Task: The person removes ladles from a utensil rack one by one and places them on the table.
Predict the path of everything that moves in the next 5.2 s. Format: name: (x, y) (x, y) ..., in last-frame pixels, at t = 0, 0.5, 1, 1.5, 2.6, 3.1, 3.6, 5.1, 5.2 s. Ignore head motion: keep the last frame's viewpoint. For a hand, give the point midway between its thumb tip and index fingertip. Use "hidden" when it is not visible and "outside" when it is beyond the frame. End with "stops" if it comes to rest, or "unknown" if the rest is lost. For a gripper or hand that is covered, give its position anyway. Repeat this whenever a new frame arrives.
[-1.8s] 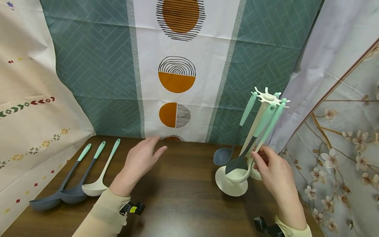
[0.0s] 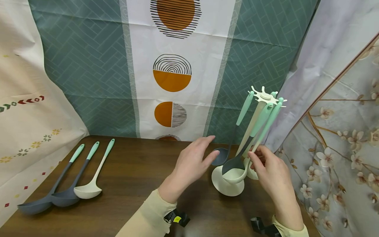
dark gray ladle with mint handle: (233, 134) (233, 134) (233, 134) (233, 134) (232, 134) (230, 132) (229, 131) (204, 131) (201, 131)
left hand: (215, 145) (222, 144) (228, 141) (231, 141) (228, 143) (226, 141) (224, 141) (202, 141) (199, 141)

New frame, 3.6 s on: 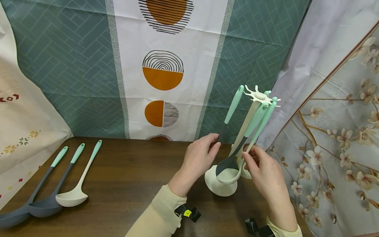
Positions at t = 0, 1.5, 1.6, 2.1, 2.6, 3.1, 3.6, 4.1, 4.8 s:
dark gray ladle with mint handle: (223, 131) (197, 132) (194, 132) (178, 130) (164, 133) (150, 138) (137, 142) (127, 147) (120, 154)
left hand: (218, 141) (195, 142) (192, 142) (176, 142) (161, 146) (147, 151) (133, 153) (122, 160) (116, 166)

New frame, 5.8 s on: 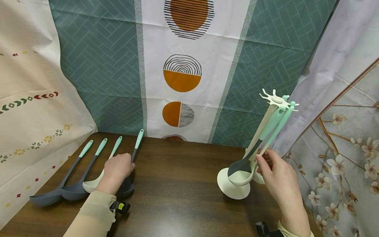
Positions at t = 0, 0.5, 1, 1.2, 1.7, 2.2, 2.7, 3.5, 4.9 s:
dark gray ladle with mint handle: (133, 157) (131, 160) (130, 160) (130, 160) (129, 162) (129, 161) (129, 161) hidden (132, 166)
left hand: (128, 167) (125, 169) (124, 169) (125, 169) (124, 169) (125, 170) (127, 160) (149, 148) (202, 150)

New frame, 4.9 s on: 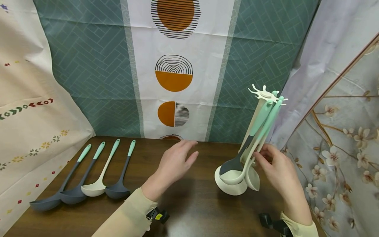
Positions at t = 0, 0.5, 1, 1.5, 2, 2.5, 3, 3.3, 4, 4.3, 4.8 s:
white ladle with mint handle: (252, 149) (252, 149) (252, 149) (252, 149) (240, 144) (240, 143) (238, 143) (238, 143) (237, 143) (235, 144) (233, 145)
left hand: (196, 149) (212, 149) (220, 149) (229, 148) (235, 153) (235, 155) (233, 155) (232, 155) (231, 155) (229, 155) (227, 155)
right hand: (254, 153) (253, 156) (252, 158) (250, 160) stops

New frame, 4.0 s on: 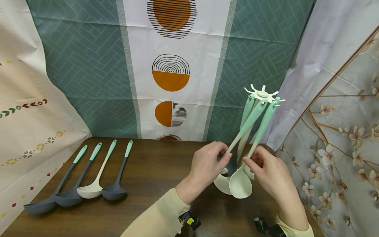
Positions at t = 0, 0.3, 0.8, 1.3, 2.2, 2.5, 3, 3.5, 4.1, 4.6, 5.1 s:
white ladle with mint handle: (233, 143) (232, 144) (229, 144) (222, 144) (201, 145) (194, 145) (183, 147) (177, 148) (172, 148) (164, 148) (157, 151)
left hand: (228, 155) (226, 155) (224, 155) (219, 154) (202, 158) (195, 157) (185, 159) (179, 159) (174, 156) (165, 152) (157, 156)

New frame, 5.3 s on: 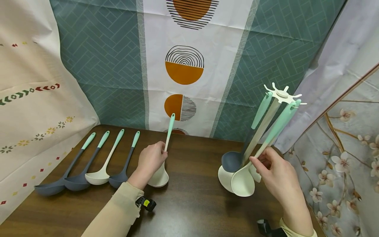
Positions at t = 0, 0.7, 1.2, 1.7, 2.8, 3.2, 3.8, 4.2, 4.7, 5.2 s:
white ladle with mint handle: (166, 147) (158, 151) (155, 154) (150, 156) (146, 158) (148, 158) (153, 156) stops
left hand: (163, 152) (153, 157) (150, 158) (146, 161) (144, 160) (146, 156) (155, 149) (161, 146) (179, 143) (195, 144)
right hand: (253, 161) (253, 160) (253, 160) (253, 160) (253, 159) (254, 159) (266, 151) (262, 152) (259, 154) (259, 154)

